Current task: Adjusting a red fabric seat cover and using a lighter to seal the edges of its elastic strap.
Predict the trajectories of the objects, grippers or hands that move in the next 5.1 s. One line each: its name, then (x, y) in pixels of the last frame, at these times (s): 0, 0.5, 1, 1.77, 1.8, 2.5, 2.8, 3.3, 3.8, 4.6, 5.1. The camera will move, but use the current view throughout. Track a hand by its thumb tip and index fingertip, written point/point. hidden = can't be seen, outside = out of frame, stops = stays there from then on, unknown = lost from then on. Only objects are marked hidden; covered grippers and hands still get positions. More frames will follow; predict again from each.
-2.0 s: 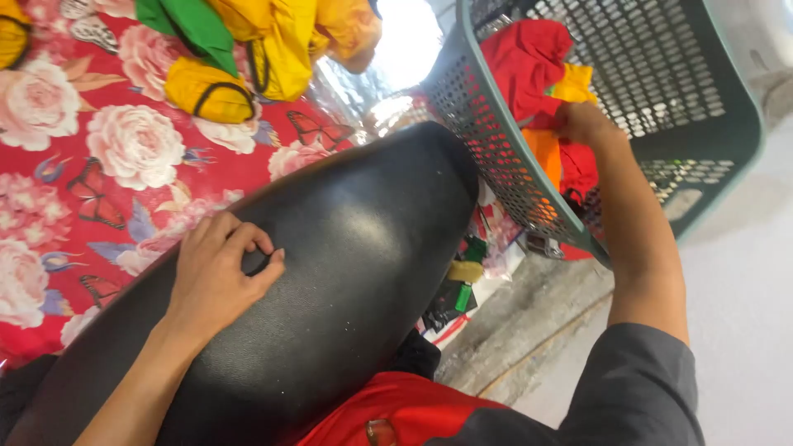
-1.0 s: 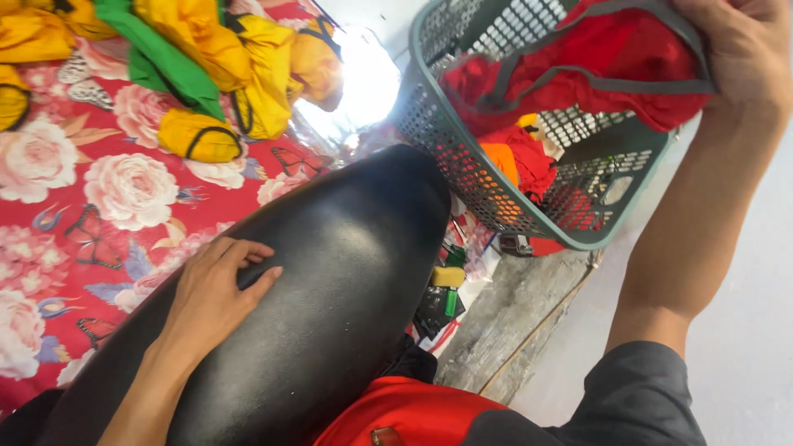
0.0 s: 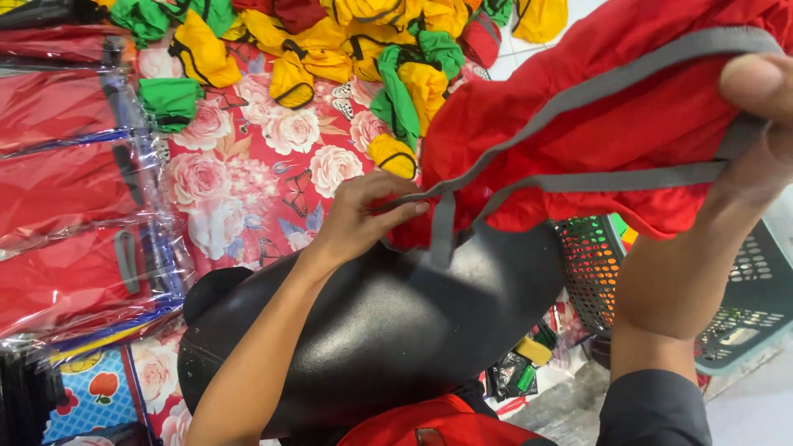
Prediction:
red fabric seat cover with gray elastic trim: (582, 136) (507, 149) (465, 229) (401, 301) (400, 303) (400, 301) (397, 298) (400, 295) (401, 298) (397, 290) (404, 286)
left hand: (423, 208)/(424, 197) (342, 168)/(349, 178) (311, 244)/(302, 261) (339, 264)/(337, 269) (339, 263)/(339, 268) (368, 264)/(364, 263) (371, 264)/(371, 263) (373, 263)/(373, 262) (381, 266)/(387, 267) (371, 256)/(377, 251) (381, 253)/(387, 249)
right hand: (740, 71)/(740, 77) (674, 60)/(687, 44) (650, 189)/(633, 177) (432, 260)/(422, 247) (423, 261)/(412, 249) (380, 273)/(380, 262) (394, 262)/(393, 255) (398, 261)/(395, 252) (396, 270)/(406, 253) (411, 266)/(408, 254) (403, 258)/(409, 259)

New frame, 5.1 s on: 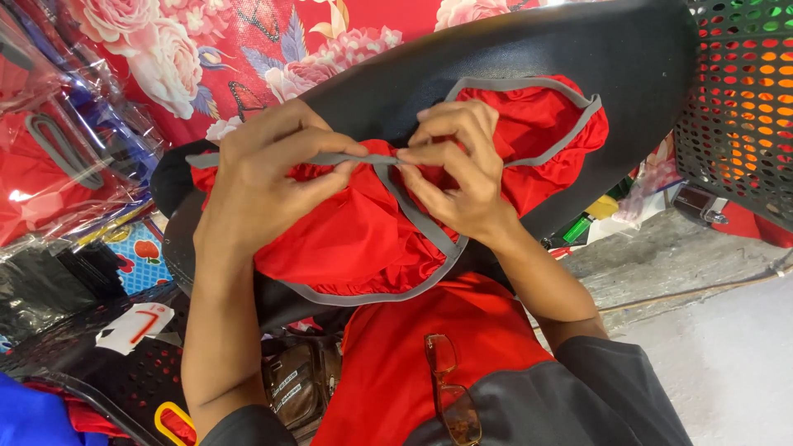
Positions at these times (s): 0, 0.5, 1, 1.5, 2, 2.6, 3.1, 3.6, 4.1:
red fabric seat cover with gray elastic trim: (396, 204) (401, 202) (402, 209) (433, 213) (455, 207) (427, 209) (408, 216) stops
green lighter: (576, 229) (576, 229) (576, 229) (576, 229) (576, 229) (593, 239) (550, 165) (421, 174) (411, 182)
left hand: (356, 151)/(363, 147) (347, 158)/(347, 172) (395, 172)/(387, 155) (396, 172)/(382, 163) (393, 172)/(381, 167) (397, 183)/(387, 169) (394, 191)/(391, 180) (390, 196)/(394, 187) (393, 197)/(389, 190)
right hand: (396, 153)/(407, 155) (427, 150)/(428, 170) (405, 164)/(433, 172) (636, 128)/(654, 143) (603, 228)/(603, 229) (588, 235)/(592, 244) (527, 175)/(538, 155) (427, 155)/(418, 183) (419, 163)/(418, 187)

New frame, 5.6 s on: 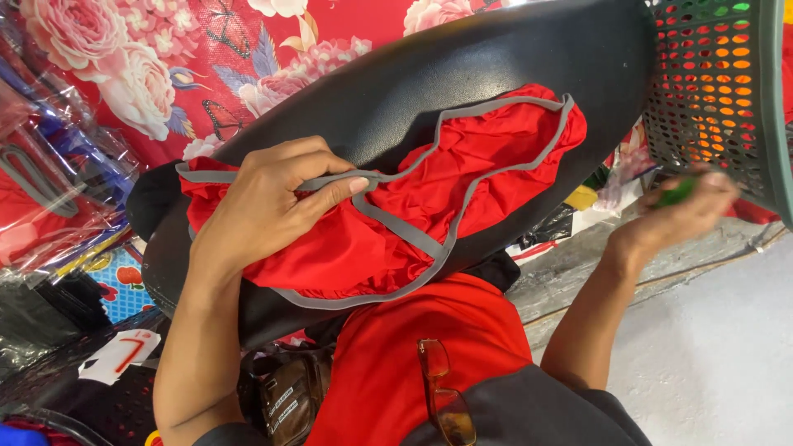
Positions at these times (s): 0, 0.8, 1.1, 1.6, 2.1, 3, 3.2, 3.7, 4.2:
red fabric seat cover with gray elastic trim: (396, 211) (382, 213) (378, 214) (371, 221) (382, 204) (380, 205) (381, 205) (380, 203) (382, 193)
green lighter: (675, 193) (462, 208) (452, 177) (430, 164) (421, 173) (407, 180) (407, 180) (431, 204) (631, 175)
left hand: (357, 184)/(353, 179) (367, 187)/(364, 174) (376, 194)/(372, 178) (385, 192)/(385, 174) (380, 187)/(380, 171) (382, 190)/(381, 170) (383, 189)/(379, 171) (375, 181)/(370, 162) (365, 180)/(360, 160)
right hand: (717, 174)/(700, 174) (420, 183)/(446, 202) (395, 175)/(426, 186) (393, 177)/(422, 178) (429, 156)/(412, 186) (414, 154)/(389, 190) (415, 155)/(390, 190) (444, 217)/(397, 170) (670, 184)/(654, 155)

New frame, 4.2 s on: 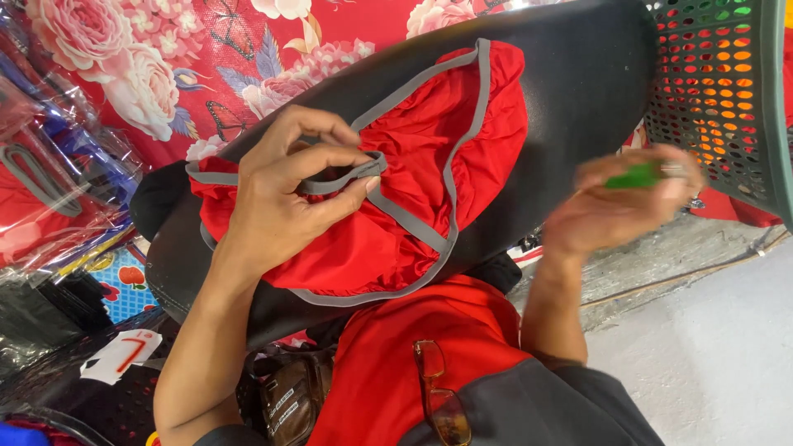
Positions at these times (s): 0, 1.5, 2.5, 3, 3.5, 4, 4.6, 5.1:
red fabric seat cover with gray elastic trim: (390, 192) (381, 204) (396, 189) (414, 200) (392, 208) (396, 202) (388, 192) (405, 169)
left hand: (373, 179)/(369, 160) (322, 158)/(343, 151) (345, 195)/(341, 142) (456, 144)/(454, 136) (409, 131)/(374, 171) (410, 149)/(422, 85) (438, 123)/(439, 124) (393, 104)/(389, 109)
right hand: (677, 185)/(661, 156) (479, 123)/(482, 133) (479, 118)/(491, 123) (530, 137)/(534, 129) (526, 159)/(529, 166) (496, 163)/(487, 149) (536, 126)/(529, 121) (570, 136)/(571, 145)

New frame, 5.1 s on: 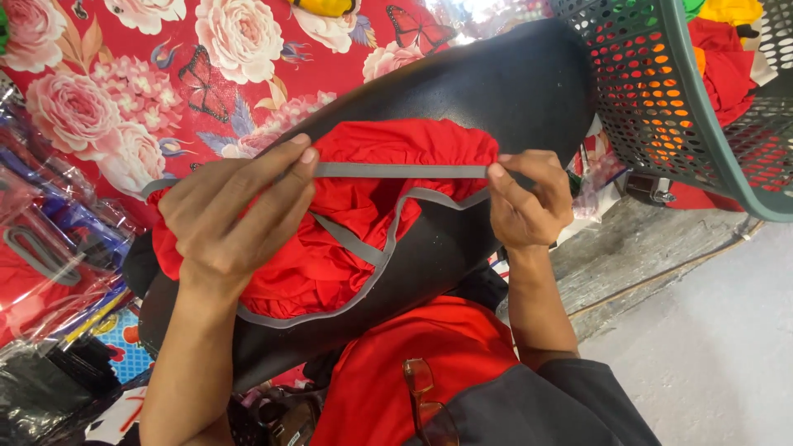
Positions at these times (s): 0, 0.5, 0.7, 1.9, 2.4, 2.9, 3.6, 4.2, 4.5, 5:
red fabric seat cover with gray elastic trim: (341, 211) (342, 212) (329, 231) (341, 195) (419, 68) (196, 42) (176, 71) (212, 92) (204, 100) (201, 87)
left hand: (312, 160)/(308, 165) (322, 164)/(320, 159) (322, 170)/(325, 169) outside outside (276, 437)/(292, 379) (122, 100)/(122, 102) (154, 122)/(161, 146) (125, 128)/(137, 148) (127, 110)/(127, 87)
right hand: (497, 159)/(494, 168) (487, 163)/(492, 161) (464, 170)/(464, 171) (560, 84)/(589, 119) outside outside (258, 59)/(240, 52) (279, 45)/(297, 60) (272, 83)/(301, 88) (280, 68)/(263, 48)

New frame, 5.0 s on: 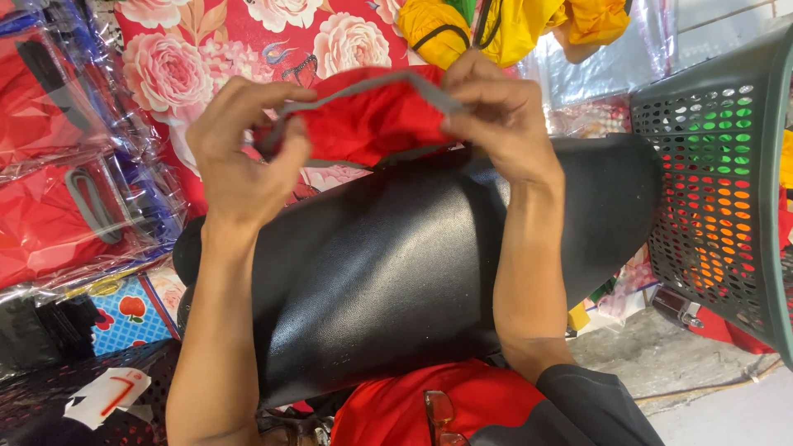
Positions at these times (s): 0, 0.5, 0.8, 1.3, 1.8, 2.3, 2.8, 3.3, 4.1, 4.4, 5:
red fabric seat cover with gray elastic trim: (365, 118) (347, 73) (364, 71) (392, 93) (351, 106) (336, 110) (355, 128) (360, 122) (347, 133) (343, 147) (392, 190)
left hand: (289, 117)/(304, 98) (225, 101)/(223, 87) (223, 99)/(230, 88) (371, 138)/(348, 103) (326, 120)/(327, 116) (245, 99)/(250, 89) (267, 124)/(289, 135) (299, 126)/(318, 110) (367, 175)/(352, 146) (374, 190)/(370, 170) (424, 257)/(436, 234)
right hand: (437, 121)/(436, 102) (471, 73)/(472, 85) (497, 100)/(493, 114) (398, 112)/(414, 116) (382, 127)/(387, 121) (388, 131)/(396, 120) (429, 108)/(445, 135) (429, 113)/(431, 134) (411, 168)/(396, 169) (396, 196)/(383, 184) (680, 251)/(718, 239)

